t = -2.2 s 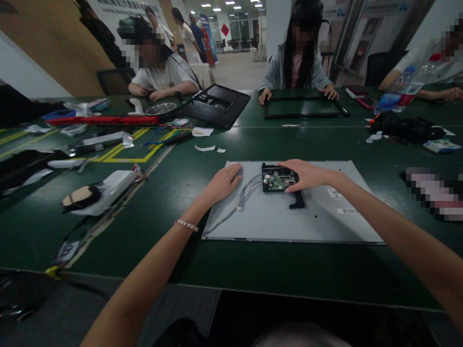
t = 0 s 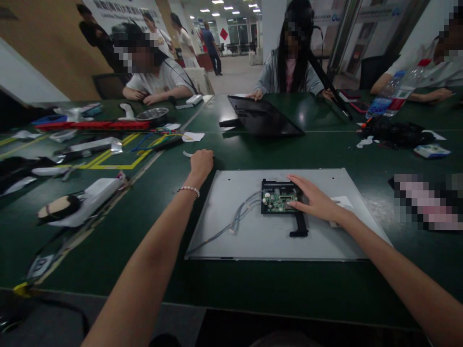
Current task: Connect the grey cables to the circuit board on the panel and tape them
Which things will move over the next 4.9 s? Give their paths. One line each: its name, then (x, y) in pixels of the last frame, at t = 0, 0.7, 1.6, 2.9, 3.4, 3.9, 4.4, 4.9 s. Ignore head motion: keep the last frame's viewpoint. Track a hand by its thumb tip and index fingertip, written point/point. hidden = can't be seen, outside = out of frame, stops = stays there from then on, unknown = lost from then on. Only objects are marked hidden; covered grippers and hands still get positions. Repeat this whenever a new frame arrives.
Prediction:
long white tape strip: (190, 154) (190, 154) (190, 154) (190, 154) (197, 151) (242, 185) (246, 196) (246, 195)
small white tape piece: (245, 167) (285, 180) stops
left hand: (211, 157)/(211, 158) (281, 179)/(285, 179) (279, 179)/(286, 174) (209, 160)/(208, 151) (199, 151)/(202, 146) (250, 182)/(258, 174) (250, 196)/(256, 198) (249, 195)/(253, 195)
right hand: (291, 204)/(287, 177) (291, 205)/(289, 175) (291, 205)/(285, 178) (291, 205)/(285, 178) (292, 205)/(286, 178) (292, 203)/(284, 181) (262, 201)/(255, 200) (259, 197)/(252, 195)

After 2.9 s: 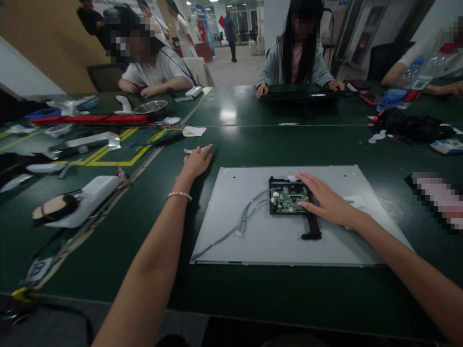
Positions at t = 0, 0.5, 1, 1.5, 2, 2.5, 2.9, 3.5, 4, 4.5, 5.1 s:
long white tape strip: (192, 151) (200, 145) (252, 186) (257, 198) (256, 196) (253, 203) (252, 207) (253, 211) (251, 207) stops
left hand: (212, 155)/(210, 145) (202, 145)/(204, 140) (259, 180)/(269, 172) (261, 195)/(267, 197) (258, 194)/(263, 194) (247, 196)/(255, 194) (247, 197)/(256, 195) (254, 202)/(255, 202) (252, 208)/(254, 205) (251, 210)/(254, 204) (250, 212)/(254, 205)
right hand: (302, 204)/(297, 175) (303, 204)/(298, 175) (305, 203)/(298, 179) (274, 201)/(266, 200) (270, 196)/(262, 194) (263, 212)/(257, 216) (260, 222)/(257, 226) (259, 225)/(257, 227) stops

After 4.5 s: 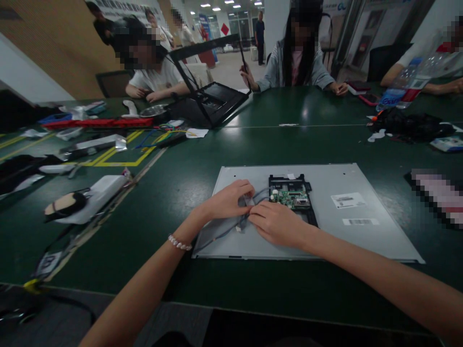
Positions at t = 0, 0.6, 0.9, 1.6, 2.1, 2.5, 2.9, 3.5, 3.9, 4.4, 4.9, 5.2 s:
grey cable bundle: (241, 219) (239, 219) (239, 219) (239, 220) (236, 221) (235, 222) (235, 222) (235, 222) (234, 223) (234, 223) (231, 227) (230, 228)
long white tape strip: (249, 202) (249, 202) (248, 203) (247, 203) (245, 203) (243, 203) (244, 204) (244, 204) (244, 204) (244, 204) (242, 211) (245, 215)
right hand: (256, 224)/(252, 224) (255, 222)/(254, 225) (255, 222)/(253, 225) (254, 223)/(251, 224) (254, 223)/(250, 225) (253, 224)/(249, 224) (253, 224)/(249, 224) (254, 224)/(250, 225) (254, 224)/(249, 224) (254, 224)/(249, 224) (262, 229)/(254, 226) (320, 191)/(311, 184)

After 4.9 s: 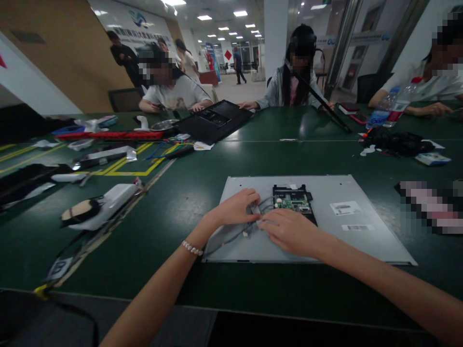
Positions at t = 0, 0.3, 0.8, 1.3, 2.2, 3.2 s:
grey metal display panel: (298, 218) (298, 218) (298, 218) (297, 219) (292, 217) (245, 213)
left hand: (259, 216)/(259, 208) (263, 213)/(259, 207) (239, 185)/(241, 180) (238, 192)/(240, 182) (235, 190)/(236, 183) (196, 175)/(197, 179)
right hand: (270, 232)/(262, 229) (320, 198)/(312, 192) (344, 199)/(344, 188) (335, 205)/(335, 191) (335, 211)/(333, 193) (300, 231)/(291, 204)

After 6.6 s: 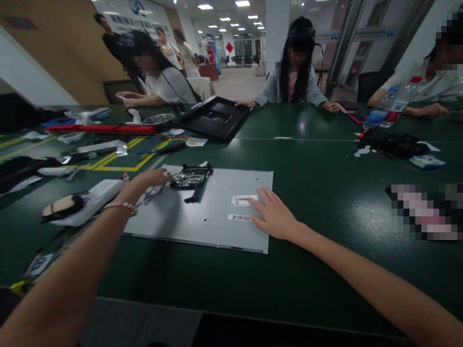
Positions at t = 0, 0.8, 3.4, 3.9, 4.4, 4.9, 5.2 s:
grey metal display panel: (201, 206) (201, 206) hidden hidden (261, 220) (261, 217) (270, 219)
long white tape strip: (156, 189) (156, 188) (202, 162) stops
right hand: (250, 218)/(249, 199) (251, 218)/(249, 199) (296, 163)/(288, 165) (308, 159)/(303, 160) (322, 182)/(323, 180) (324, 182)/(324, 180) (329, 182)/(329, 179)

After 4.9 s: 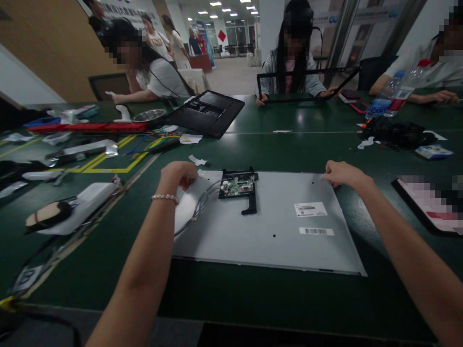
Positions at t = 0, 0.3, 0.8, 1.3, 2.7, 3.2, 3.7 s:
grey metal display panel: (263, 218) (272, 219) (281, 221) (282, 220) (289, 218) (296, 218) (305, 218)
left hand: (195, 182)/(192, 187) (199, 184)/(196, 190) (208, 178)/(207, 181) (209, 181)/(207, 185) unknown
right hand: (327, 178)/(326, 175) (332, 177)/(332, 174) (342, 180)/(339, 176) (342, 180)/(344, 182) (350, 174)/(349, 172) unknown

